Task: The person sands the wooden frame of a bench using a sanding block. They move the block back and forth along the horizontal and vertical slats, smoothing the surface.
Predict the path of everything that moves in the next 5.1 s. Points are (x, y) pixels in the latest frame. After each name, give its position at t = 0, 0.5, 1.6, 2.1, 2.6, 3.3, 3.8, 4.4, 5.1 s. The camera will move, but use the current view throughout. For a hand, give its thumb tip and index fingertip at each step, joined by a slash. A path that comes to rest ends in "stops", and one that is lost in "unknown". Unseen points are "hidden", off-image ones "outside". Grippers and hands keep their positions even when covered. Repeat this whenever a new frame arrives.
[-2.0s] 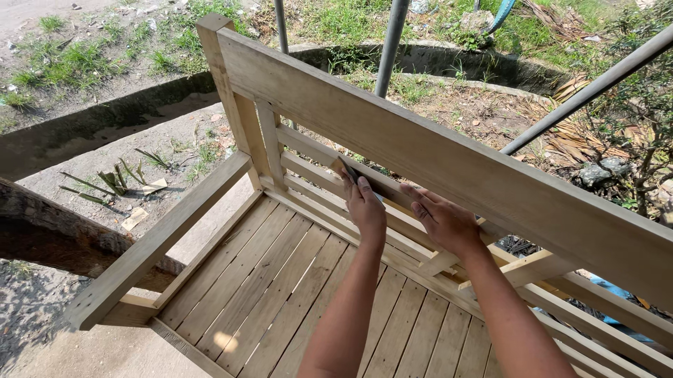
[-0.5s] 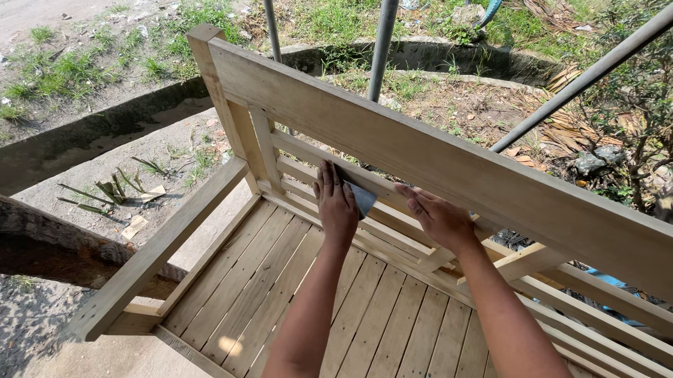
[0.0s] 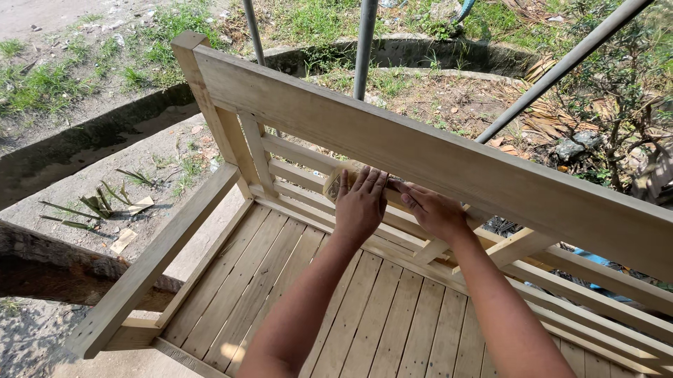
folded sandpaper sheet, black and tan: (343, 182) (294, 156) (313, 161) (270, 139) (296, 151) (258, 165) (322, 170) (338, 170) (377, 191)
left hand: (371, 181)/(370, 165) (335, 173)/(329, 162) (350, 170)/(342, 161) (293, 146)/(286, 137) (307, 157)/(303, 142) (280, 163)/(265, 153) (337, 174)/(334, 170) (366, 176)/(344, 165) (406, 201)/(389, 188)
right hand: (402, 195)/(393, 180) (400, 197)/(391, 180) (397, 200)/(393, 181) (402, 200)/(398, 180) (401, 198)/(398, 181) (470, 202)/(475, 196) (456, 197)/(464, 193) (456, 199)/(476, 188) (450, 202)/(454, 200)

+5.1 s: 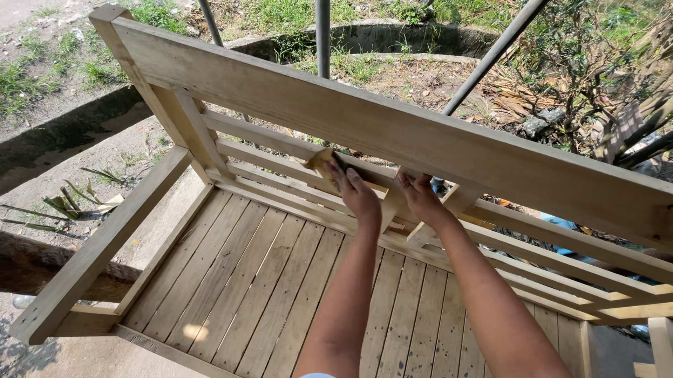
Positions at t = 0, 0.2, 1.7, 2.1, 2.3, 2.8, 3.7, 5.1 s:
folded sandpaper sheet, black and tan: (327, 167) (324, 169) (372, 180) (365, 174) (306, 151) (292, 156) (300, 162) (396, 240)
left hand: (355, 174)/(340, 164) (351, 173)/(334, 165) (391, 185)/(374, 169) (388, 176)/(372, 159) (342, 162)/(327, 150) (319, 161)/(323, 155) (326, 166)/(334, 164) (375, 235)/(377, 247)
right hand: (399, 174)/(406, 172) (399, 174)/(400, 179) (416, 173)/(405, 180) (414, 176)/(409, 173) (414, 173)/(407, 179) (416, 169)/(400, 176) (404, 173)/(413, 160) (426, 241)/(407, 237)

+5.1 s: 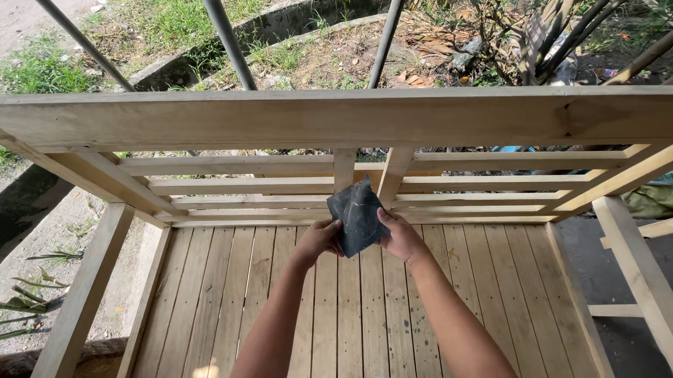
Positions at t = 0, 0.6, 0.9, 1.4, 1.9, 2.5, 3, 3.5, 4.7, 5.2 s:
folded sandpaper sheet, black and tan: (357, 216) (408, 202) (360, 189) (370, 179) (367, 185) (356, 188) (356, 201) (354, 213) (199, 192) (193, 197)
left hand: (337, 219)/(344, 229) (312, 172)/(305, 152) (313, 173)/(304, 151) (315, 177)/(307, 154) (314, 176)/(307, 155) (317, 177)/(308, 154) (318, 177)/(309, 155) (319, 177)/(312, 152) (211, 181)/(186, 183) (200, 191)/(191, 190)
right hand: (384, 208)/(367, 210) (420, 224)/(422, 210) (363, 191)/(364, 172) (364, 178)/(360, 169) (360, 196)/(355, 176) (349, 204)/(361, 169) (352, 208)/(361, 179) (352, 204)/(356, 187) (299, 205)/(294, 187) (260, 193)/(259, 183)

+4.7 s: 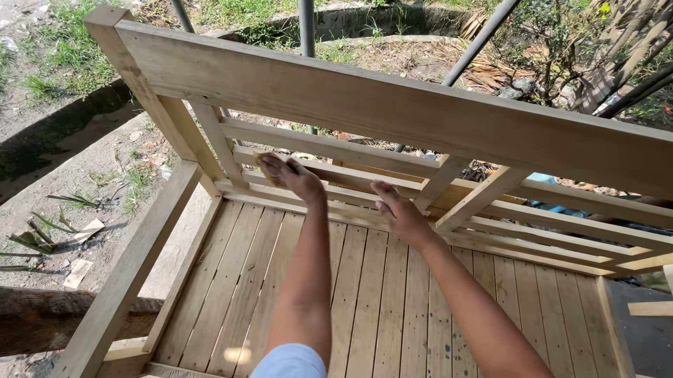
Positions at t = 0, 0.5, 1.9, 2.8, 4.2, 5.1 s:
folded sandpaper sheet, black and tan: (273, 168) (263, 172) (304, 181) (279, 173) (283, 171) (295, 169)
left hand: (288, 161)/(263, 156) (274, 168)/(261, 165) (309, 170)/(286, 165) (286, 166)/(269, 173) (276, 159)/(292, 154) (300, 163)/(283, 169)
right hand: (376, 204)/(373, 185) (337, 184)/(334, 173) (325, 177)/(320, 170) (390, 184)/(395, 192) (393, 176)/(386, 182) (388, 177)/(382, 182)

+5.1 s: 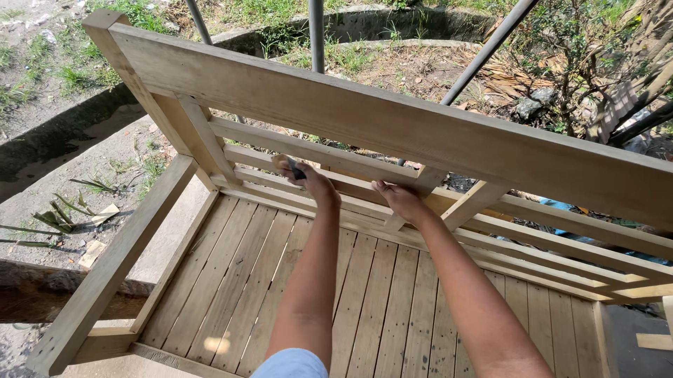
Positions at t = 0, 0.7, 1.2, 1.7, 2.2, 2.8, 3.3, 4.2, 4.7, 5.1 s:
folded sandpaper sheet, black and tan: (289, 169) (272, 166) (365, 199) (345, 194) (330, 188) (358, 195) (351, 193) (311, 179) (319, 184) (336, 189)
left hand: (293, 163)/(278, 168) (279, 165)/(260, 164) (382, 211)/(404, 199) (360, 215)/(383, 201) (347, 211)/(367, 202) (372, 217)/(391, 207) (366, 216)/(385, 206) (337, 205)/(352, 197) (346, 207)/(362, 195) (359, 214)/(378, 202)
right hand: (378, 182)/(375, 187) (383, 187)/(379, 189) (438, 197)/(421, 193) (433, 192)/(426, 194) (430, 192)/(424, 190) (431, 191)/(424, 192) (436, 190)/(430, 188) (430, 192)/(434, 191) (431, 193)/(438, 191) (436, 190)/(432, 186)

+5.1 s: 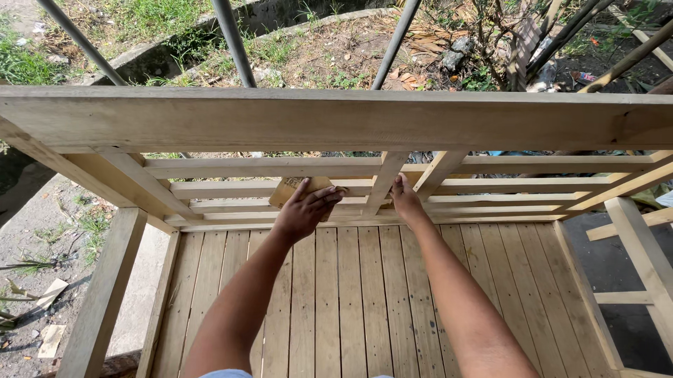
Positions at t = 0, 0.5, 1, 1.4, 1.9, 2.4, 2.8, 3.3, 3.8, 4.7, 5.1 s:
folded sandpaper sheet, black and tan: (300, 193) (285, 196) (284, 195) (290, 192) (312, 217) (279, 224) (220, 226) (247, 222) (228, 218) (200, 226) (203, 226)
left hand: (329, 211)/(344, 195) (318, 212)/(331, 198) (310, 213)/(327, 199) (315, 212)/(331, 199) (350, 208)/(343, 191) (315, 210)/(302, 196) (256, 211)/(249, 198) (271, 213)/(265, 197) (239, 214)/(230, 198) (219, 215)/(212, 202) (224, 219)/(215, 203)
right hand: (395, 168)/(390, 164) (394, 173)/(391, 172) (394, 173)/(395, 171) (396, 172)/(397, 167) (384, 186)/(387, 178) (381, 190)/(390, 180) (382, 190)/(387, 188) (387, 187)/(389, 186) (335, 229)/(343, 213) (332, 231)/(341, 195) (335, 231)/(343, 195)

